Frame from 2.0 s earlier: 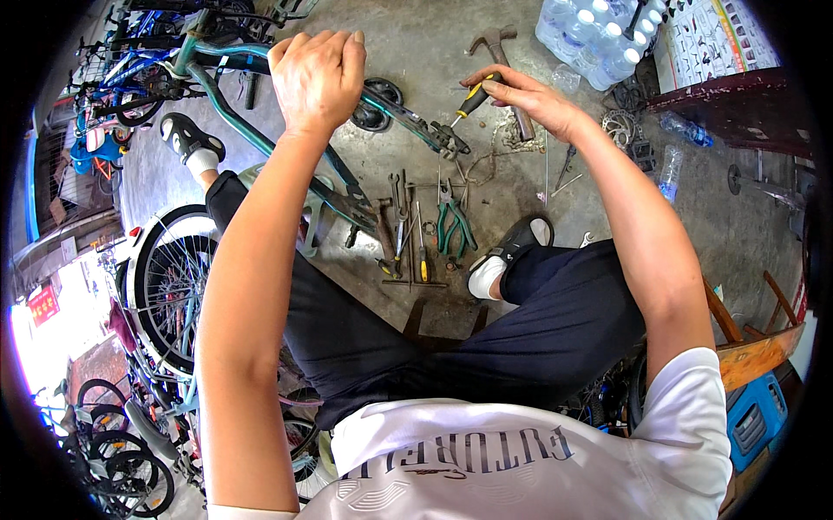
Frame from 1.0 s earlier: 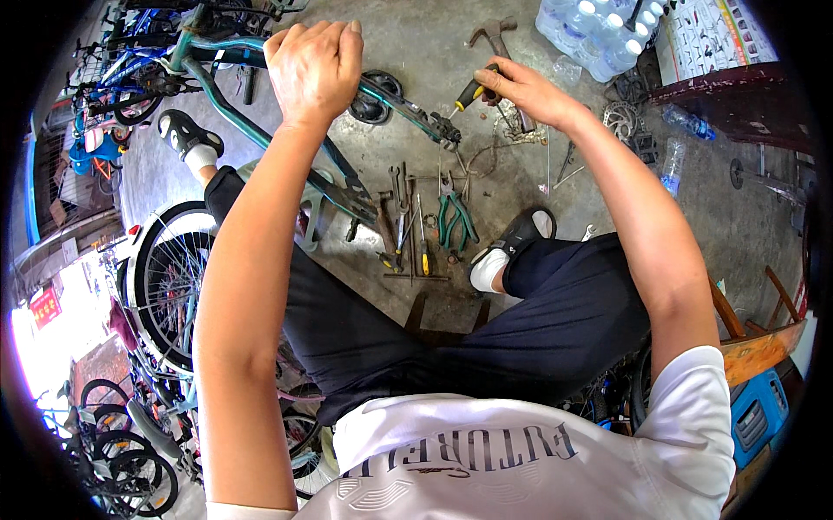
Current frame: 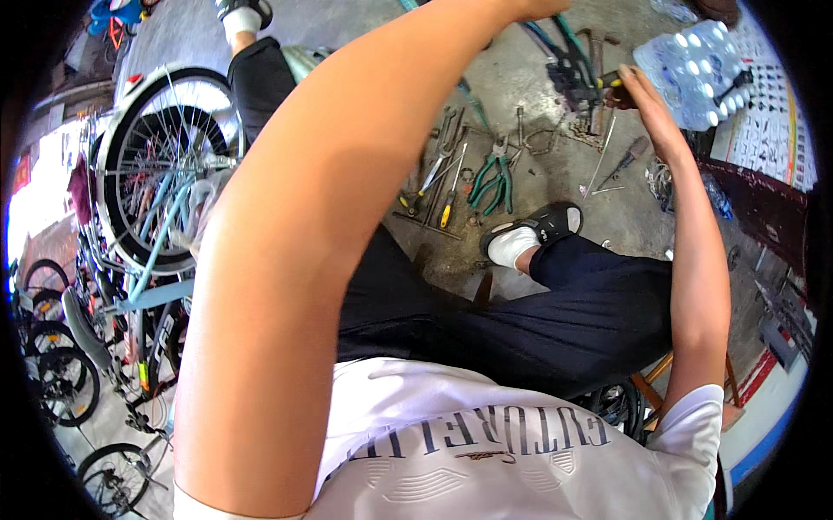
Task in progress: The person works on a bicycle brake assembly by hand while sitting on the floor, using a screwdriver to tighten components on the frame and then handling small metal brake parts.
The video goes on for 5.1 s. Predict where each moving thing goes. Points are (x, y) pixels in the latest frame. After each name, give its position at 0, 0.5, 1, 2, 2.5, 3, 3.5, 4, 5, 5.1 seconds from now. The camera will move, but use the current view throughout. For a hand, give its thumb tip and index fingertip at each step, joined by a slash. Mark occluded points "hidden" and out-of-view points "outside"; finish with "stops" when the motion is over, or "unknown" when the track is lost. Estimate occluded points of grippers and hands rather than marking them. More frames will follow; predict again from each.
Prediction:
teal bicycle frame: (471, 71) (513, 65) (509, 63) (509, 67) (461, 21) (479, 33) (481, 32) (472, 38) (462, 45) (456, 50)
yellow and black T-handle screwdriver: (614, 81) (625, 88) (624, 93) (618, 85) (614, 81) (605, 79) (607, 115) (591, 134) (606, 116) (605, 114)
right hand: (625, 70)/(624, 67) (622, 61)/(621, 79) (619, 62)/(621, 80) (612, 62)/(626, 90) (611, 63)/(623, 86) (602, 67)/(604, 86) (597, 81)/(597, 107) (577, 104)/(563, 109) (584, 123)/(577, 98) (586, 127)/(577, 99)

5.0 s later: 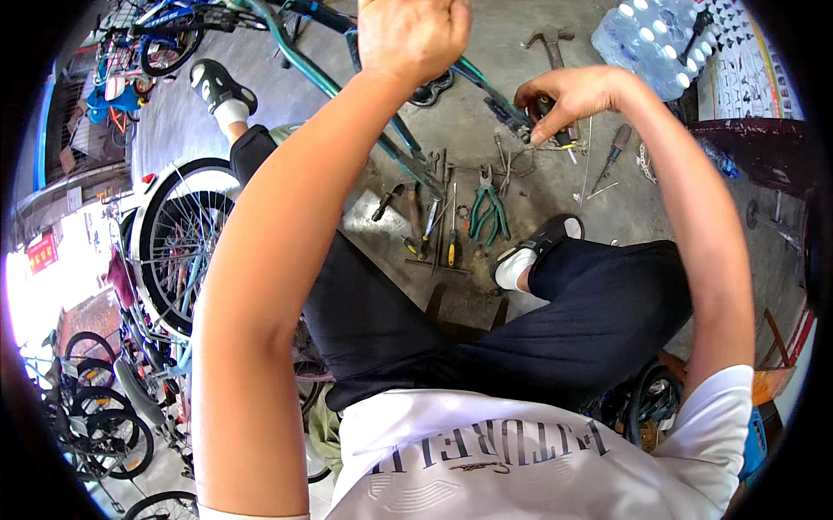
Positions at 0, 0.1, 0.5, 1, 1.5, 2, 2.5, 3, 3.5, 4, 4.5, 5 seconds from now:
teal bicycle frame: (394, 114) (391, 120) (419, 103) (422, 114) (411, 119) (394, 122) (391, 111) stops
yellow and black T-handle screwdriver: (557, 127) (556, 125) (573, 123) (575, 132) (571, 137) (586, 82) (558, 118) (557, 115) (583, 107) (562, 117) (555, 121) (545, 146)
right hand: (533, 144)/(528, 117) (537, 147)/(529, 118) (553, 146)/(541, 124) (547, 140)/(555, 120) (550, 144)/(536, 117) (544, 139)/(528, 102) (536, 141)/(534, 108) (535, 140)/(531, 107) (526, 138)/(527, 108) (527, 135)/(523, 104) (524, 129)/(529, 111) (527, 137)/(524, 122)

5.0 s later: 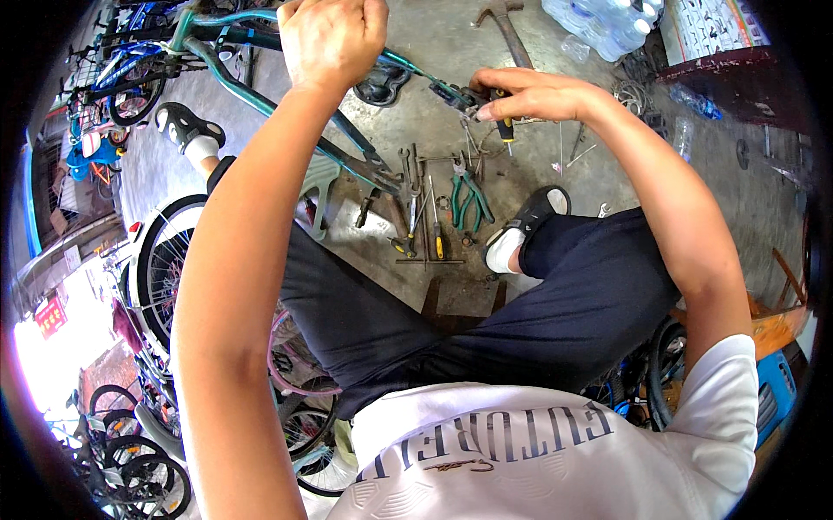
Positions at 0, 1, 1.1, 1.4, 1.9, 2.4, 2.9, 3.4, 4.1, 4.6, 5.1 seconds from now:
yellow and black T-handle screwdriver: (504, 120) (520, 110) (522, 111) (521, 112) (566, 18) (544, 11) (535, 18) (527, 26) (524, 21) (519, 23) (515, 11)
right hand: (481, 114)/(479, 99) (499, 120)/(482, 108) (499, 120)/(483, 107) (499, 124)/(484, 99) outside outside outside (526, 6)/outside outside outside outside

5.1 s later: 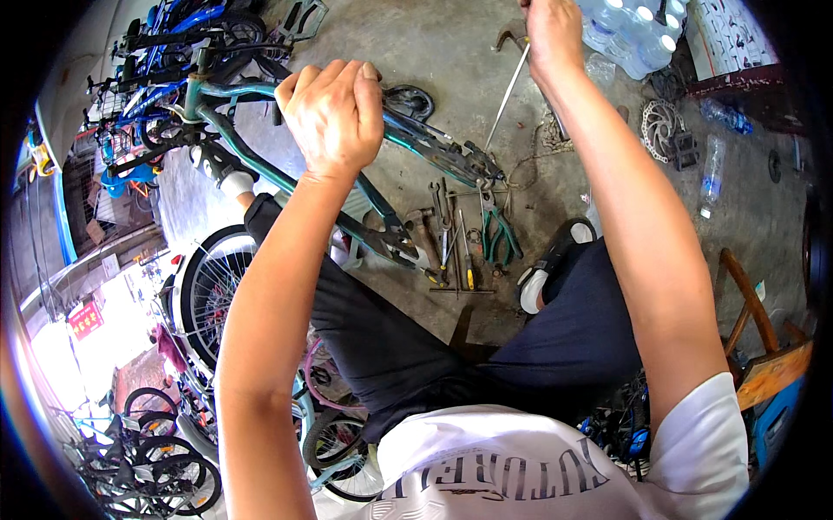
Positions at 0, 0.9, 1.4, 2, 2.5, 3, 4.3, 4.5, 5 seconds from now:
left hand: (364, 71)/(369, 82) (365, 70)/(369, 83) (364, 70)/(368, 82) (363, 72)/(369, 81) (365, 71)/(370, 81) (364, 69)/(370, 80) (496, 179)/(460, 145) (506, 176)/(462, 144) (455, 93)/(424, 88)
right hand: outside/(512, 1) (570, 14)/(540, 4) (561, 31)/(536, 5) (547, 9)/outside (544, 23)/outside (576, 14)/(544, 15) (557, 27)/outside (552, 27)/outside (544, 31)/(534, 10)

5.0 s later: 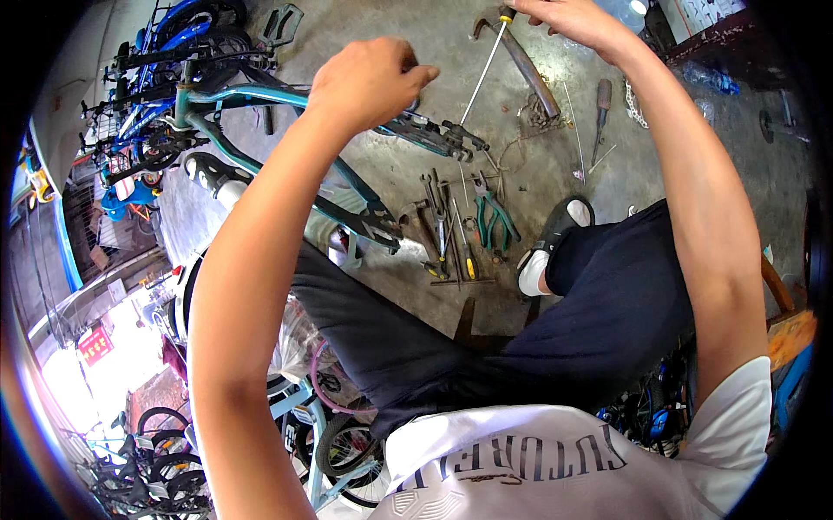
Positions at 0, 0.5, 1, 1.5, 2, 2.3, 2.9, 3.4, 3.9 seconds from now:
yellow and black T-handle screwdriver: (505, 22) (510, 27) (510, 24) (512, 24) (510, 23) (532, 33) (533, 29) (526, 26) (520, 25)
left hand: (428, 72)/(400, 72) (436, 73)/(413, 72) (408, 50)/(387, 53) (374, 40)/(357, 47) (374, 36)/(358, 44) (374, 35)/(357, 42) stops
right hand: (511, 4)/outside (515, 5)/outside (535, 20)/outside (552, 19)/outside (544, 8)/outside outside/(541, 2) outside (545, 23)/outside (525, 0)/(520, 3)

